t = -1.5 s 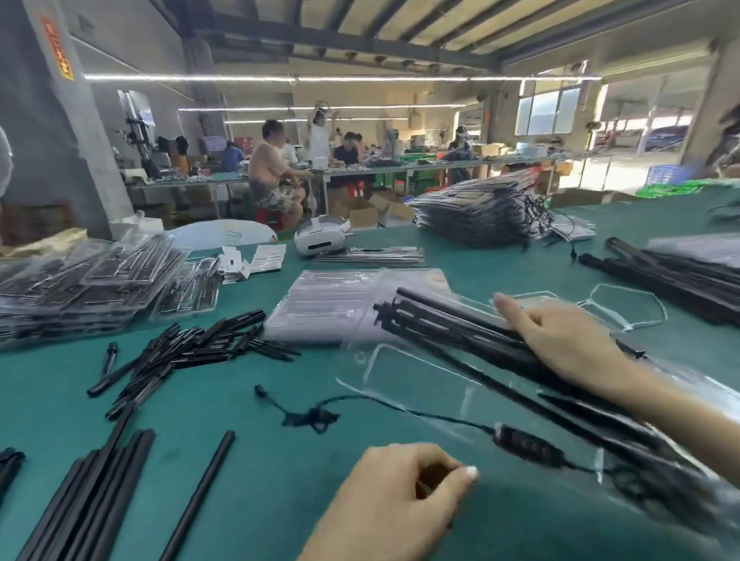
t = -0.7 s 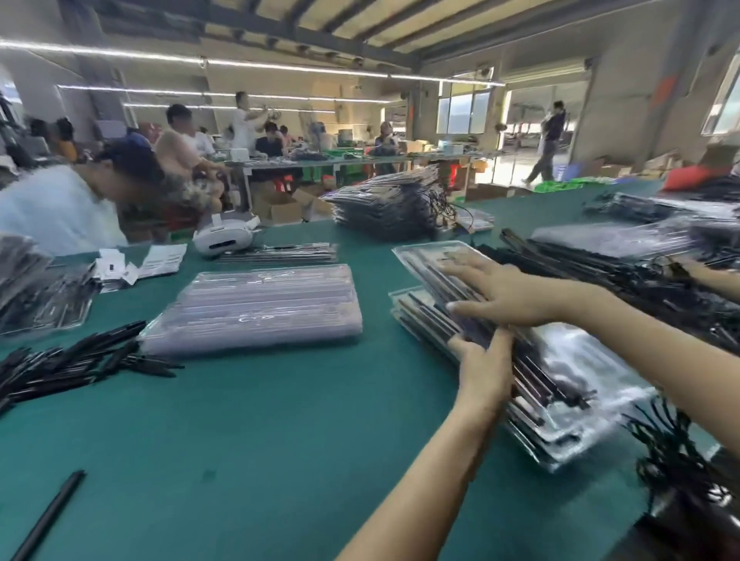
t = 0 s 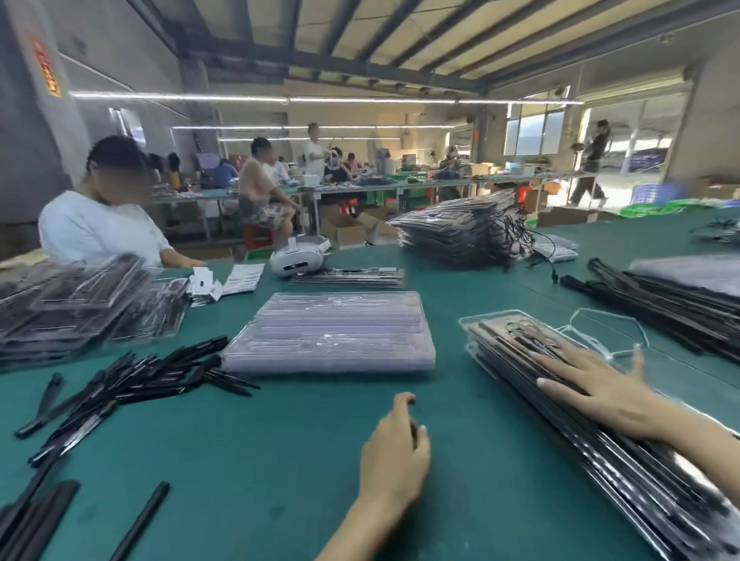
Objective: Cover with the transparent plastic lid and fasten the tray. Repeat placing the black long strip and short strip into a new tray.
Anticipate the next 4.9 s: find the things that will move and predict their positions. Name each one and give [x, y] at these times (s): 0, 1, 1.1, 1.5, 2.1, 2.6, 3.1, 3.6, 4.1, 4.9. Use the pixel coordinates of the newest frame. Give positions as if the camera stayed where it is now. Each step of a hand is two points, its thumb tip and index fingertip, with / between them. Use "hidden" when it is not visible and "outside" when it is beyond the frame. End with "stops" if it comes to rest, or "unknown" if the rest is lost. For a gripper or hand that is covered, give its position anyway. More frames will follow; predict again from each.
filled clear plastic tray: [601, 399] [500, 337] stops
clear plastic clamshell tray: [333, 324] [333, 324] [333, 324] [330, 324] [333, 324] [337, 327] [330, 302] [335, 321] [338, 279] hidden
left hand: [420, 421]/[414, 391] [323, 385]/[299, 347] [323, 386]/[300, 347] [324, 387]/[303, 348] [323, 385]/[303, 347] [335, 417]/[325, 372] [310, 424]/[328, 391] [334, 370]/[325, 347] [331, 369]/[326, 335] unknown
right hand: [541, 379]/[531, 346] [327, 353]/[330, 353] [328, 352]/[331, 352] [323, 352]/[332, 356] [323, 349]/[329, 355] [334, 343]/[340, 359] [334, 280]/[341, 291] [317, 338]/[323, 322] [334, 265]/[334, 265] unknown

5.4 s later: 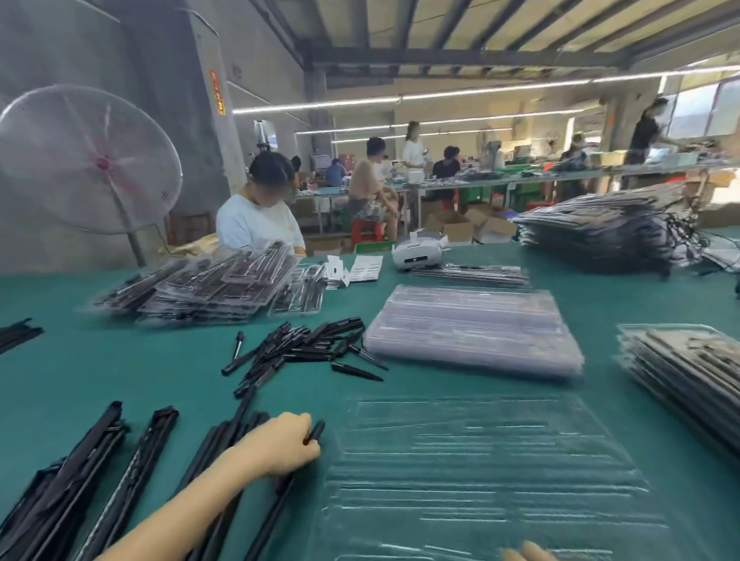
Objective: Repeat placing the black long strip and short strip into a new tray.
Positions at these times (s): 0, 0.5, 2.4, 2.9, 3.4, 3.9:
short black pointed stake: [356, 372] [356, 372] hidden [490, 463] [512, 551] outside

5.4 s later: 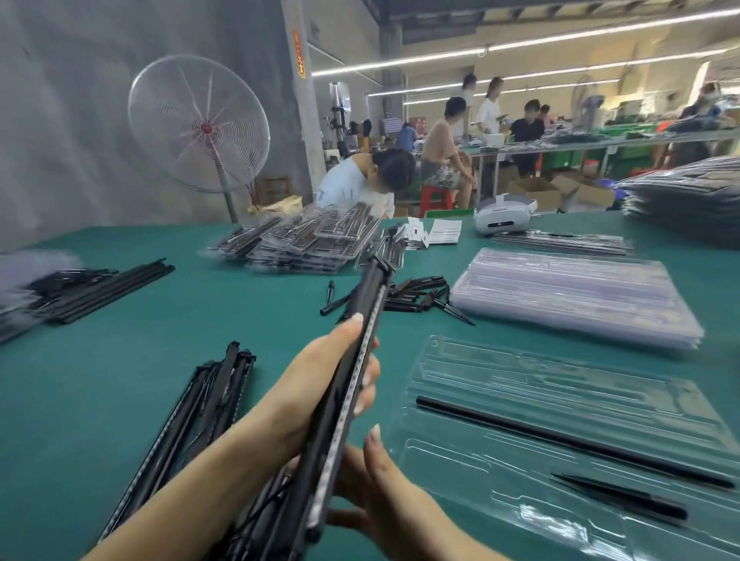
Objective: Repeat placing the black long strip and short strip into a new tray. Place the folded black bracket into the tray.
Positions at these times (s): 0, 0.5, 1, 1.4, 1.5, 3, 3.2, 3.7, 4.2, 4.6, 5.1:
folded black LED bracket: hidden hidden hidden hidden hidden hidden hidden [548, 368] [573, 402] [573, 400] [567, 415]

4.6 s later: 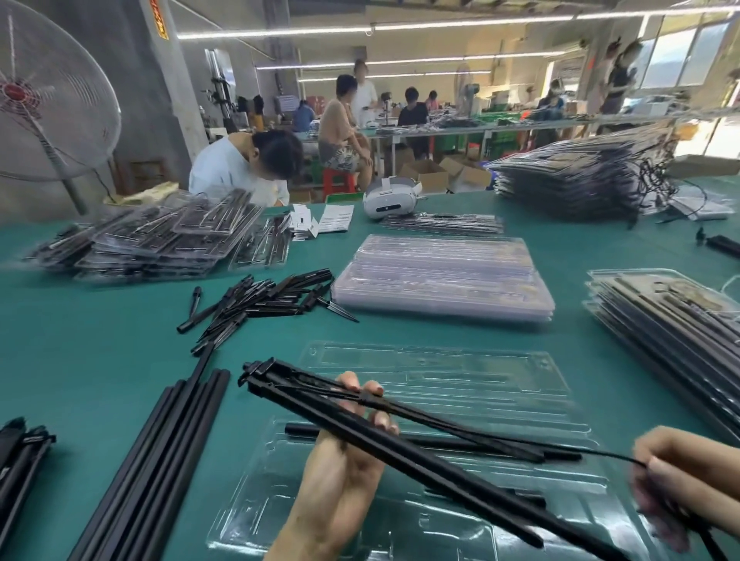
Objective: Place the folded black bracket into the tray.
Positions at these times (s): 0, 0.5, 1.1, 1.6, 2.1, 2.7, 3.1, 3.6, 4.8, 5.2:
folded black LED bracket: [410, 449] [420, 454] [428, 482] [433, 496] [427, 493] [430, 472] [424, 464] [429, 474] [420, 461] [418, 458]
left hand: [360, 405]/[363, 380] [365, 397]/[378, 388] [286, 398]/[297, 395] [314, 436]/[313, 440] [310, 449]/[318, 394] [319, 443]/[344, 415] [319, 443]/[340, 407] [318, 444]/[342, 409] [318, 441]/[336, 400] [333, 432]/[350, 387]
right hand: [673, 510]/[655, 505] [597, 548]/[575, 496] [594, 543]/[623, 536] [591, 547]/[609, 536] [586, 500]/[591, 522] [593, 495]/[575, 502] [586, 483]/[573, 488] [580, 485]/[588, 518] [562, 486]/[571, 475] [562, 473]/[563, 480]

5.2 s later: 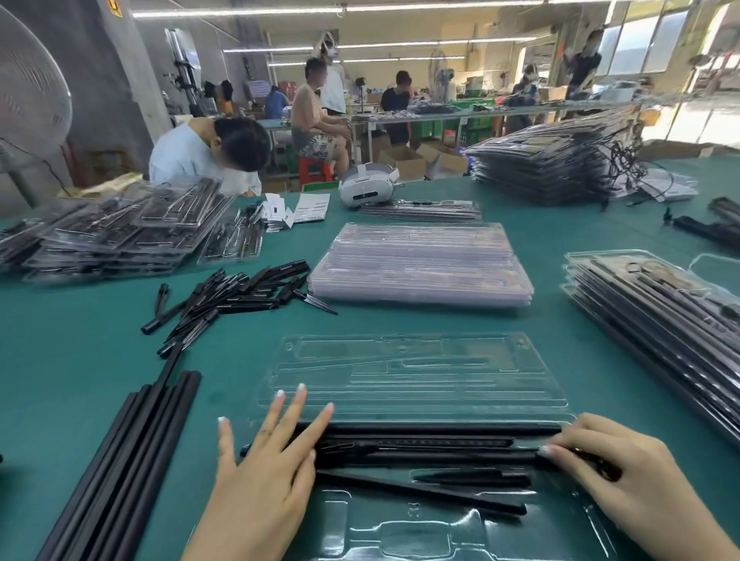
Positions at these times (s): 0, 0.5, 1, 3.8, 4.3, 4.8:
folded black LED bracket: [399, 459] hidden hidden [385, 401] stops
black controller with cable: hidden hidden hidden [509, 521] [397, 384] [482, 382]

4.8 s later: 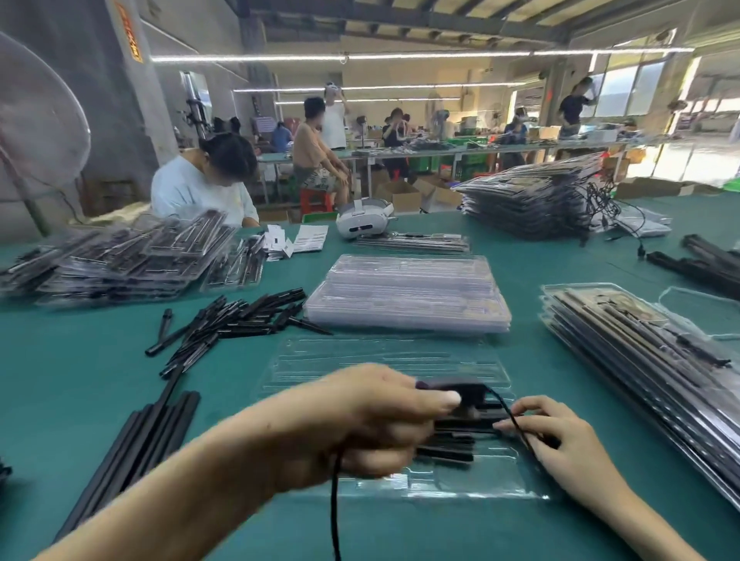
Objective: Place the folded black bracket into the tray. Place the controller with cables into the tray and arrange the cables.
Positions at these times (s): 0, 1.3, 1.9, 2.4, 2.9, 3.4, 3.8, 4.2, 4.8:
black controller with cable: [445, 397] [346, 479] [388, 475] [390, 476] [387, 479] [399, 485] [398, 484] [404, 484] [410, 479]
left hand: [442, 404]/[436, 400] [368, 474]/[370, 449] [405, 489]/[397, 472] [409, 483]/[407, 474] [416, 461]/[403, 458] [443, 433]/[463, 406] [446, 437]/[463, 405] [446, 433]/[464, 407] [451, 442]/[464, 403]
right hand: [515, 435]/[496, 435] [517, 433]/[497, 432] [515, 432]/[495, 428] [513, 424]/[489, 418] [545, 389]/[513, 387] [527, 432]/[524, 396] [573, 428]/[545, 407] [536, 417]/[526, 399] [531, 401]/[521, 385]

